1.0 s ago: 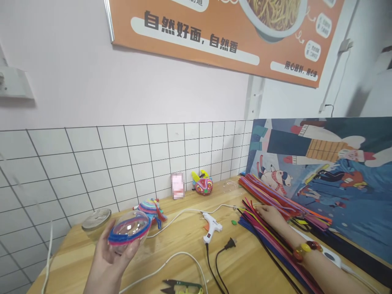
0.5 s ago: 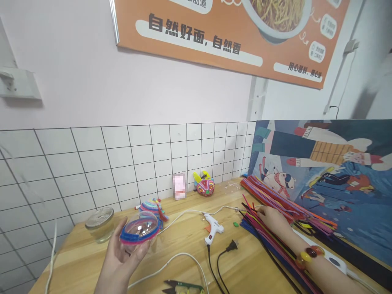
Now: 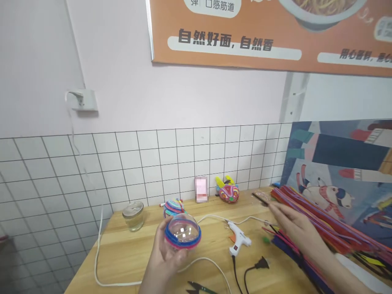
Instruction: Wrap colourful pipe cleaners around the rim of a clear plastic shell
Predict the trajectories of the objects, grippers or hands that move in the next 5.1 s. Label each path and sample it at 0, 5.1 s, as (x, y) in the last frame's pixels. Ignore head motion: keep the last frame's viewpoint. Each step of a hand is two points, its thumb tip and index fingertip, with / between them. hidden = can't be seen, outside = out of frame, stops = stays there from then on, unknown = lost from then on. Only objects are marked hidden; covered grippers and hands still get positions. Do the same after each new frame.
clear plastic shell with blue and pink rim: (183, 232) (188, 238)
black pipe cleaner: (276, 211) (212, 254)
left hand: (186, 245)/(173, 219) (185, 241)/(180, 222)
right hand: (271, 209)/(265, 208) (205, 250)/(206, 263)

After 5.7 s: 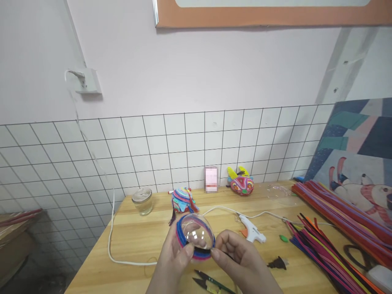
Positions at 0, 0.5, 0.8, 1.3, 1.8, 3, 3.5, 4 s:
clear plastic shell with blue and pink rim: (195, 236) (196, 237) (196, 238) (197, 240) (195, 239) (192, 233) (177, 224) (161, 221)
black pipe cleaner: (219, 253) (220, 254) (218, 255) (203, 251) (200, 250) (194, 242) (196, 248) (186, 259)
left hand: (193, 240)/(190, 217) (195, 239)/(192, 217) (192, 236)/(194, 217) (183, 229)/(197, 219) (187, 228)/(197, 219) (201, 235)/(180, 210) (178, 219)/(177, 213) (149, 220)/(164, 212)
right hand: (211, 246)/(217, 256) (210, 248)/(213, 257) (208, 247)/(213, 237) (206, 245)/(200, 234) (202, 245)/(201, 233) (202, 243)/(203, 226) unknown

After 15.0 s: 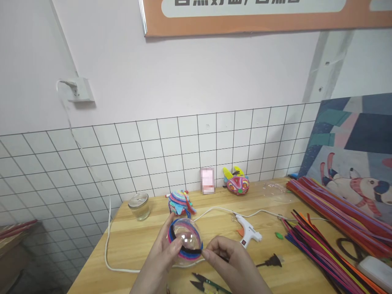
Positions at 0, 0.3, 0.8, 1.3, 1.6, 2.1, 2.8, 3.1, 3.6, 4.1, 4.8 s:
clear plastic shell with blue and pink rim: (186, 239) (187, 241) (190, 246) (191, 239) (190, 240) (190, 241) (189, 239) (188, 239) (192, 240) (196, 250) (188, 241)
black pipe cleaner: (196, 252) (196, 254) (192, 257) (191, 248) (181, 237) (188, 249) (183, 244) (183, 244) (187, 246) (192, 256) (181, 256)
left hand: (179, 233)/(174, 212) (180, 234)/(177, 215) (179, 233)/(180, 220) unknown
right hand: (202, 249)/(210, 262) (202, 251)/(211, 263) (198, 259)/(196, 238) (198, 247)/(192, 239) (196, 248)/(190, 241) (195, 250)/(191, 243) (194, 249)/(191, 245) (193, 248)/(189, 245) (198, 260)/(193, 226) (199, 264)/(196, 226) (201, 262)/(197, 231)

